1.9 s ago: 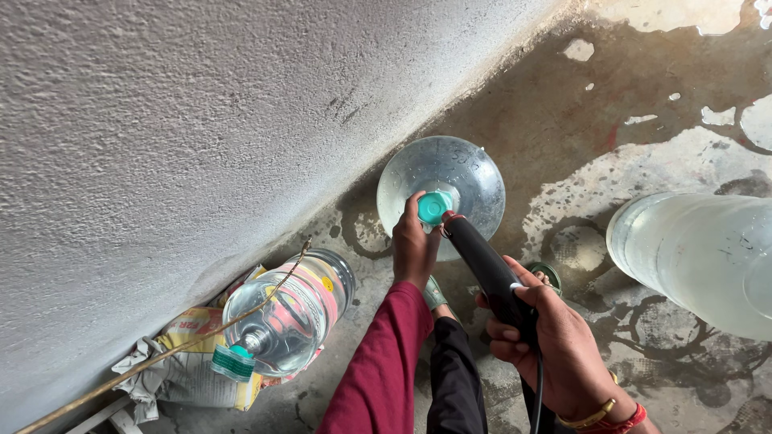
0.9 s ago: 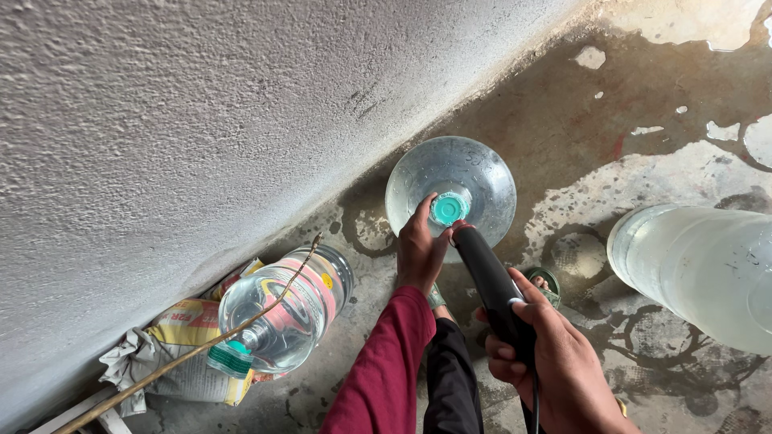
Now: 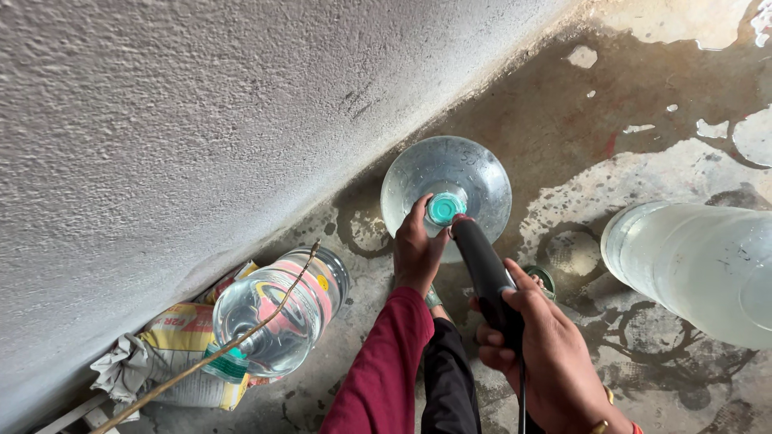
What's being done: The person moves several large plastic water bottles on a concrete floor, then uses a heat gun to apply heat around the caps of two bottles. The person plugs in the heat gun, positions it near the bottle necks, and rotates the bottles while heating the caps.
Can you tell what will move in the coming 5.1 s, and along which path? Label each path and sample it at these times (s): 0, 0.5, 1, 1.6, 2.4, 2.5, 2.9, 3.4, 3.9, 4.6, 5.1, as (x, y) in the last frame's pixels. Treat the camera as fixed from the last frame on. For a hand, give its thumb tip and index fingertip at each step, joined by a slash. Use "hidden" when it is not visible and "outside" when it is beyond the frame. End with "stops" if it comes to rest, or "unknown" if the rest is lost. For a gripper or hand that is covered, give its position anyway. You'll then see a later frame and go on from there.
black heat gun with red nozzle: (486, 275) (458, 262) (486, 269) (517, 264) (534, 275) (537, 281) (525, 287) (522, 276) (516, 267) (521, 263) (510, 263)
left hand: (452, 222)/(428, 191) (434, 211)/(430, 194) (455, 220)/(427, 196) (449, 224)/(425, 195) (454, 218)/(422, 189) (454, 215)/(426, 190) (449, 199)/(426, 185) (427, 212)/(398, 187) (426, 211)/(412, 195) stops
right hand: (513, 292)/(504, 262) (484, 268)/(471, 250) (515, 289)/(499, 261) (559, 279)/(520, 281) (563, 299)/(539, 269) (568, 305)/(541, 274) (564, 311)/(534, 278) (565, 294)/(529, 267) (559, 284)/(523, 258) (565, 279)/(526, 257) (552, 277)/(516, 255)

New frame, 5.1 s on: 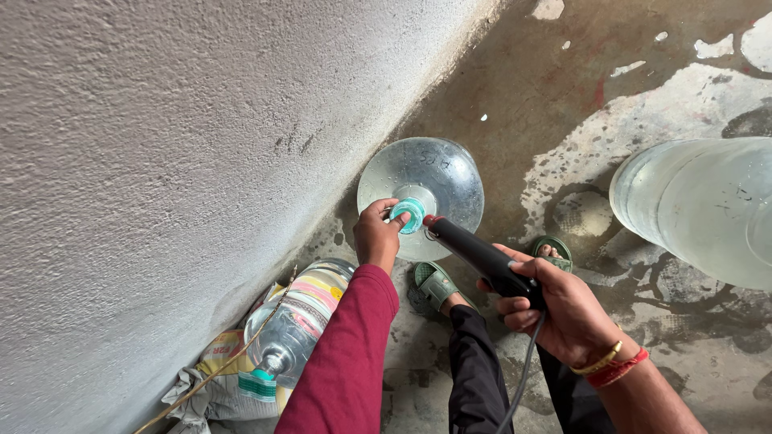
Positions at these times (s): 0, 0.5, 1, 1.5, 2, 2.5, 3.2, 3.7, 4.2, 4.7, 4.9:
black heat gun with red nozzle: (481, 257) (486, 248) (491, 258) (479, 265) (486, 281) (523, 288) (514, 287) (515, 289) (508, 287) (502, 277) (501, 277)
left hand: (407, 214)/(395, 201) (408, 214)/(396, 201) (409, 213)/(397, 200) (411, 210)/(398, 199) (413, 206)/(400, 193) (431, 207)/(397, 194) (424, 224)/(414, 191) (433, 225)/(402, 211) (431, 226)/(392, 206) (426, 225)/(406, 190) (423, 227)/(402, 192)
right hand: (520, 266)/(490, 245) (525, 254)/(491, 238) (538, 267)/(498, 251) (516, 275)/(484, 252) (501, 313)/(495, 269) (549, 311)/(535, 273) (541, 308)/(527, 267) (543, 310)/(523, 267) (538, 305)/(516, 264) (544, 294)/(509, 262) (544, 295)/(509, 263)

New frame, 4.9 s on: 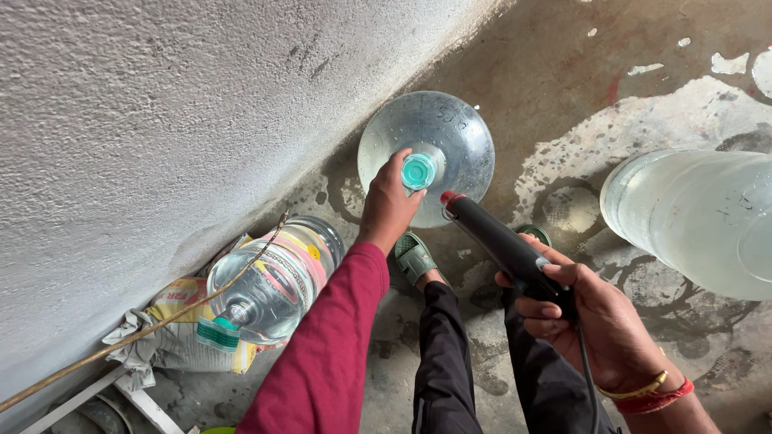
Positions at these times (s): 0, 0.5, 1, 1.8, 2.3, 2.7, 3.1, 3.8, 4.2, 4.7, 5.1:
black heat gun with red nozzle: (508, 248) (484, 250) (454, 266) (456, 258) (467, 257) (493, 265) (494, 265) (497, 259) (493, 264) (485, 260) (494, 264)
left hand: (424, 191)/(408, 149) (397, 190)/(409, 192) (435, 212)/(448, 213) (439, 205)/(450, 208) (426, 196)/(410, 199) (428, 186)/(402, 149) (423, 186)/(415, 148) (421, 189)/(424, 158) (423, 189)/(419, 145) (396, 189)/(404, 181) (437, 193)/(411, 144)
right hand: (554, 270)/(516, 235) (528, 284)/(494, 246) (471, 319)/(469, 267) (477, 306)/(471, 253) (491, 302)/(483, 252) (522, 300)/(506, 256) (525, 300)/(507, 256) (530, 293)/(509, 251) (527, 297)/(505, 254) (519, 296)/(498, 251) (527, 294)/(508, 250)

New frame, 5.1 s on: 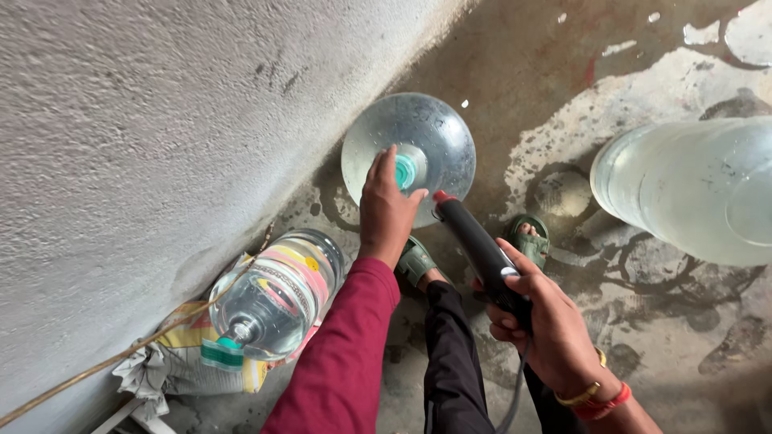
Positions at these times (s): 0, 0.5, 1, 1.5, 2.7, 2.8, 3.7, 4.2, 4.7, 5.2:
black heat gun with red nozzle: (482, 256) (497, 242) (452, 249) (441, 246) (464, 253) (464, 250) (426, 238) (461, 250) (484, 250) (482, 248)
left hand: (423, 192)/(391, 147) (412, 183)/(394, 149) (389, 201)/(379, 161) (385, 183)/(385, 165) (415, 205)/(374, 179) (412, 189)/(379, 158) (402, 195)/(391, 153) (411, 193)/(391, 154) (424, 183)/(403, 145) (411, 189)/(395, 147)
right hand: (517, 282)/(497, 241) (532, 265)/(503, 226) (480, 278)/(466, 234) (468, 274)/(458, 234) (488, 280)/(477, 235) (489, 278)/(478, 233) (451, 269)/(445, 225) (478, 283)/(479, 238) (512, 280)/(498, 235) (513, 277)/(495, 231)

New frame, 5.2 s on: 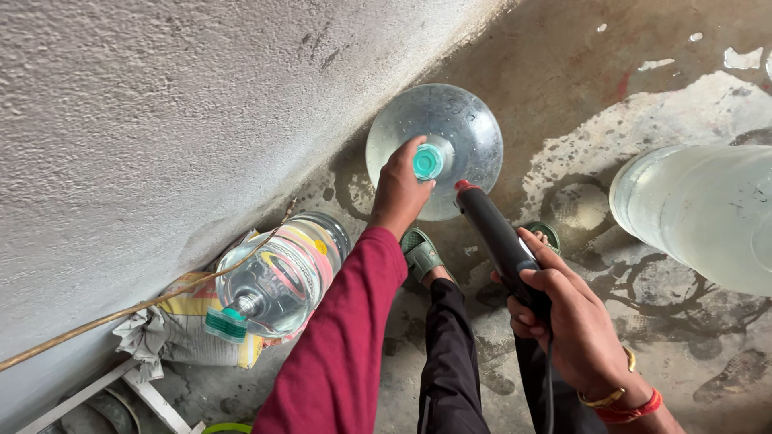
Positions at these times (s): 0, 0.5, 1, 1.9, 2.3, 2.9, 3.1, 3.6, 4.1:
black heat gun with red nozzle: (503, 246) (495, 249) (489, 252) (481, 234) (484, 239) (483, 238) (484, 237) (485, 239) (516, 247)
left hand: (433, 182)/(422, 137) (436, 176)/(407, 147) (407, 170)/(406, 157) (406, 170)/(403, 158) (404, 171)/(402, 158) (405, 170)/(403, 157) (405, 169)/(404, 158) (401, 161)/(401, 158) (437, 170)/(413, 143)
right hand: (533, 278)/(517, 231) (529, 282)/(512, 237) (520, 287)/(506, 242) (511, 268)/(496, 226) (519, 273)/(498, 231) (519, 272)/(496, 229) (522, 271)/(500, 228) (518, 266)/(495, 227) (538, 288)/(528, 240)

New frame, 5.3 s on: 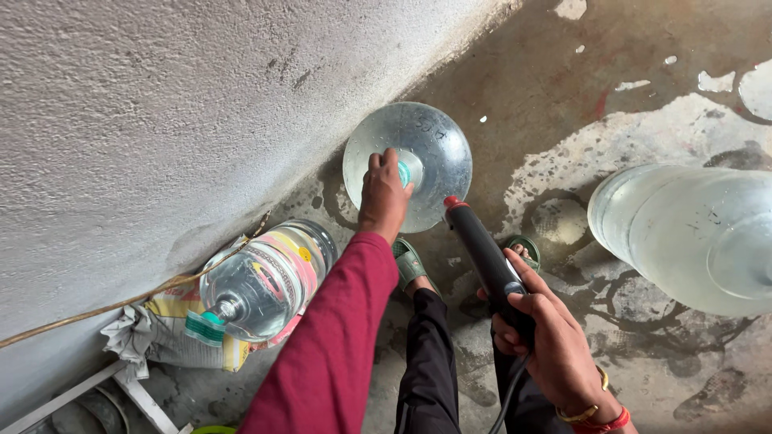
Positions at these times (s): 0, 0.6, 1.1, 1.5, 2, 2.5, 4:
black heat gun with red nozzle: (490, 265) (476, 265) (470, 258) (471, 253) (468, 245) (466, 239) (460, 233)
right hand: (519, 302)/(504, 252) (508, 299)/(492, 251) (503, 292)/(487, 243) (500, 286)/(488, 237) (500, 278)/(484, 233) (498, 268)/(481, 224) (487, 251)/(471, 219)

